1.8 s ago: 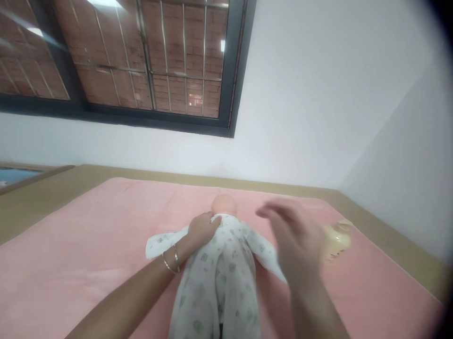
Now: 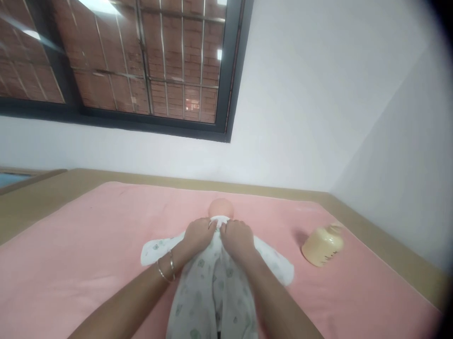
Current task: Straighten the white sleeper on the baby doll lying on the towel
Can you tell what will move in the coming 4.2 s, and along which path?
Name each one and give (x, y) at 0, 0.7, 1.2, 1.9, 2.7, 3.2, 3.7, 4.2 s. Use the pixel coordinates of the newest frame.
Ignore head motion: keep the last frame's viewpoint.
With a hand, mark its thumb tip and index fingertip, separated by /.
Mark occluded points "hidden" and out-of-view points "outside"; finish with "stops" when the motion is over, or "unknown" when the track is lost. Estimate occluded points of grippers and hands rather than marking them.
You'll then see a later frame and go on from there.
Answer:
baby doll in white patterned sleeper: (216, 266) (218, 269) (218, 268) (218, 268) (219, 269) (219, 261) (217, 257) (216, 256)

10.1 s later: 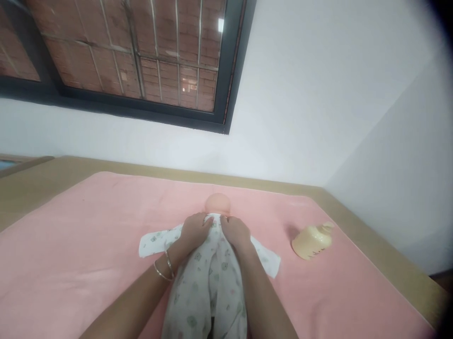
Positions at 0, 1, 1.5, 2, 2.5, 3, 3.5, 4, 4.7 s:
baby doll in white patterned sleeper: (212, 260) (211, 261) (214, 259) (209, 257) (210, 258) (209, 257) (209, 257) (207, 256) (217, 241)
right hand: (224, 215)/(224, 225) (225, 216)/(226, 227) (230, 217)/(228, 223) (208, 237)/(202, 223) (210, 239)/(205, 219) (213, 242)/(204, 225) (214, 240)/(207, 220) (207, 243)/(201, 222) (216, 232)/(212, 226)

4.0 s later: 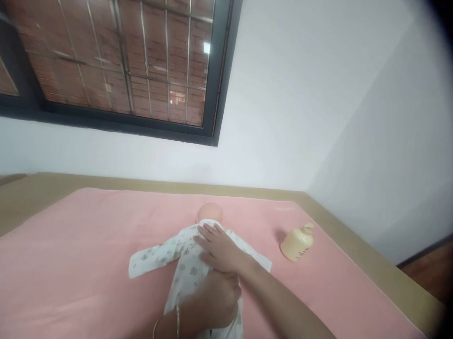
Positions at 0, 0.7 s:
baby doll in white patterned sleeper: (203, 267) (213, 251)
left hand: (236, 297)/(234, 297) (245, 277)/(253, 272)
right hand: (203, 254)/(196, 234) (211, 242)/(208, 236)

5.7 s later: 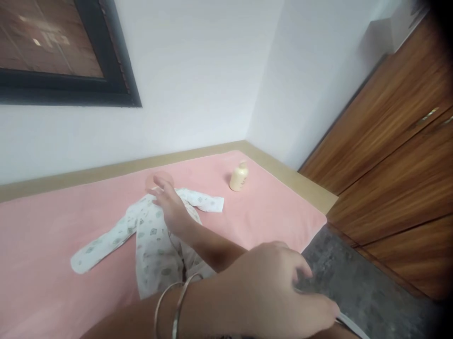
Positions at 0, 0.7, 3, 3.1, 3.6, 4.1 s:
baby doll in white patterned sleeper: (165, 245) (165, 245) (165, 245) (165, 245) (158, 238) (160, 239)
left hand: (323, 308)/(309, 283) (307, 302)/(314, 311) unknown
right hand: (156, 187)/(154, 175) (137, 207)/(131, 199) (167, 180)/(159, 165) (167, 176)/(164, 163) (150, 218)/(145, 205) (150, 223)/(147, 206)

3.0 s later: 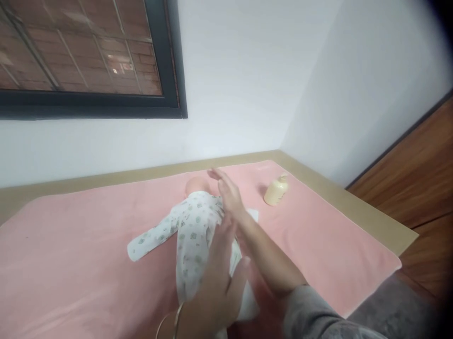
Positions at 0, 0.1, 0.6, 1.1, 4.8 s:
right hand: (219, 186)/(210, 171) (215, 181)/(211, 169) (194, 218)/(189, 205) (194, 223)/(191, 206) (190, 233)/(182, 219)

